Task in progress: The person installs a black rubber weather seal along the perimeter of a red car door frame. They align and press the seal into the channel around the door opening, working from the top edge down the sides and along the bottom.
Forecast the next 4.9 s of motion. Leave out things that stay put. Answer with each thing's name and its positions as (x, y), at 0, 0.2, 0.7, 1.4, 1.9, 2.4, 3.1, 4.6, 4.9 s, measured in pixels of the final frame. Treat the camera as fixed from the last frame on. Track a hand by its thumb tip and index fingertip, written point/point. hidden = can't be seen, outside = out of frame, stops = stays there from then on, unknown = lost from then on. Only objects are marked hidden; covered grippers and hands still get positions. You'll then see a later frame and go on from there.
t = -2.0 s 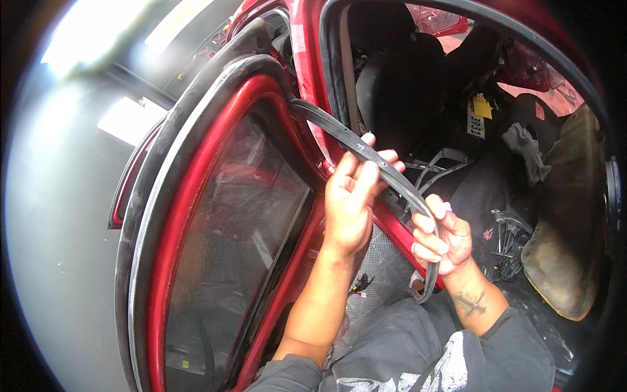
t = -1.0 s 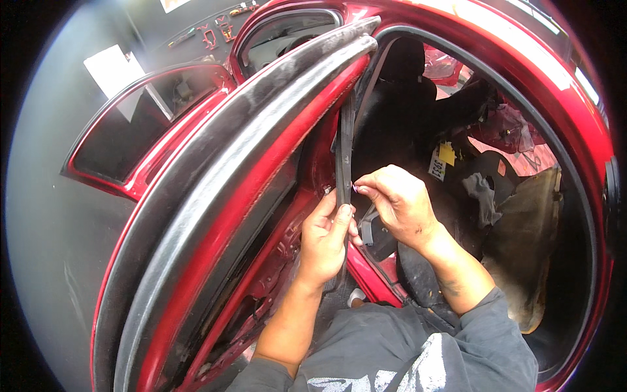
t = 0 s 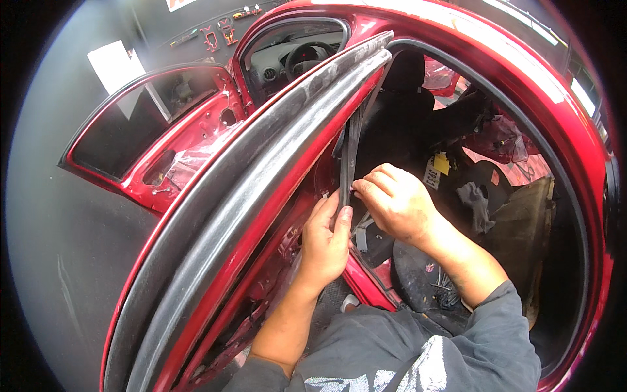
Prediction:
black rubber weather seal: (346, 181) (348, 180) (351, 180) (345, 196) (311, 225) (301, 225) (301, 202) (344, 229) (344, 228)
small pink plastic clip: (353, 187) (351, 187) (348, 188) (345, 189) hidden hidden (295, 167) (347, 173) (346, 173)
small pink plastic clip: hidden hidden hidden hidden hidden hidden (436, 273) (351, 272) (350, 270)
left hand: (350, 209)/(347, 188) (353, 211)/(349, 188) (357, 207)/(355, 186) (345, 215)/(354, 200) (330, 255)/(331, 245) (322, 247)/(324, 240) (318, 268)/(320, 260) (347, 290)/(344, 270) (348, 291)/(346, 273)
right hand: (364, 199)/(359, 185) (366, 199)/(367, 190) (365, 195)/(373, 187) (421, 178)/(419, 171) (436, 278)/(435, 277) (431, 276)/(431, 275) (433, 273)/(435, 270) (357, 273)/(355, 267) (356, 272)/(355, 267)

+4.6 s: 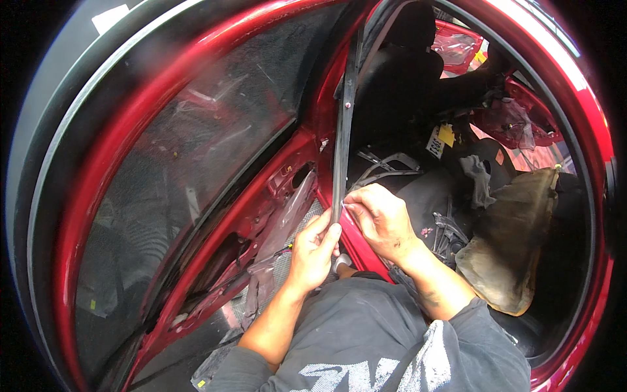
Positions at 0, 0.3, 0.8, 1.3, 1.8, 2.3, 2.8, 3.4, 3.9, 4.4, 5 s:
black rubber weather seal: (341, 162) (340, 159) (339, 158) (336, 161) (336, 159) (270, 161) (247, 166) (310, 166) (297, 185) (319, 174) (322, 173)
small pink plastic clip: (345, 205) (344, 203) hidden hidden (330, 199) (283, 209) (265, 200) (310, 163) hidden hidden hidden
small pink plastic clip: hidden hidden hidden hidden hidden hidden hidden (391, 227) (343, 229) (331, 224) (333, 229)
left hand: (339, 228)/(338, 208) (340, 229)/(339, 211) (334, 226)/(330, 207) (339, 227)/(336, 216) (324, 218)/(336, 211) (317, 256)/(319, 251) (310, 241)/(309, 236) (308, 249)/(309, 236) (289, 236)/(308, 229) (314, 240)/(325, 227) (325, 254)/(320, 234)
right hand: (350, 207)/(349, 200) (350, 205)/(349, 199) (347, 208)/(344, 197) (348, 211)/(354, 204) (413, 194)/(413, 192) (428, 250)/(428, 249) (420, 243)/(422, 241) (394, 228)/(392, 227) (347, 227)/(343, 225) (338, 222)/(335, 221) (338, 231)/(339, 225)

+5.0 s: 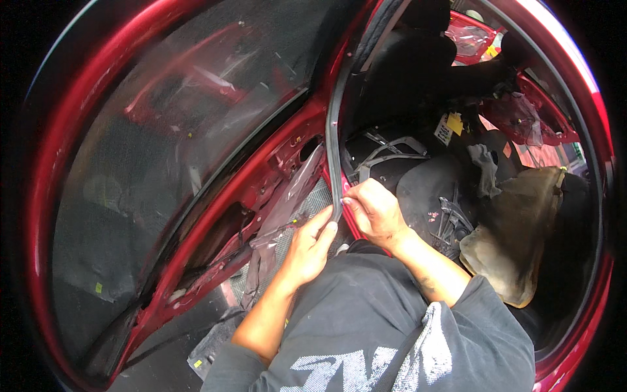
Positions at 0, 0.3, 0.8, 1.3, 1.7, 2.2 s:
black rubber weather seal: (333, 142) (330, 155) (323, 144) (315, 139) (314, 135) (309, 146)
left hand: (333, 226)/(328, 207) (329, 223)/(336, 216) (324, 219)/(320, 212) (308, 212)/(309, 207) (315, 213)/(315, 211) (315, 215)/(316, 220)
right hand: (348, 202)/(350, 195) (343, 224)/(340, 218) (320, 207)/(318, 205) (302, 199)/(305, 196) (300, 206)/(304, 201) (312, 218)/(312, 209)

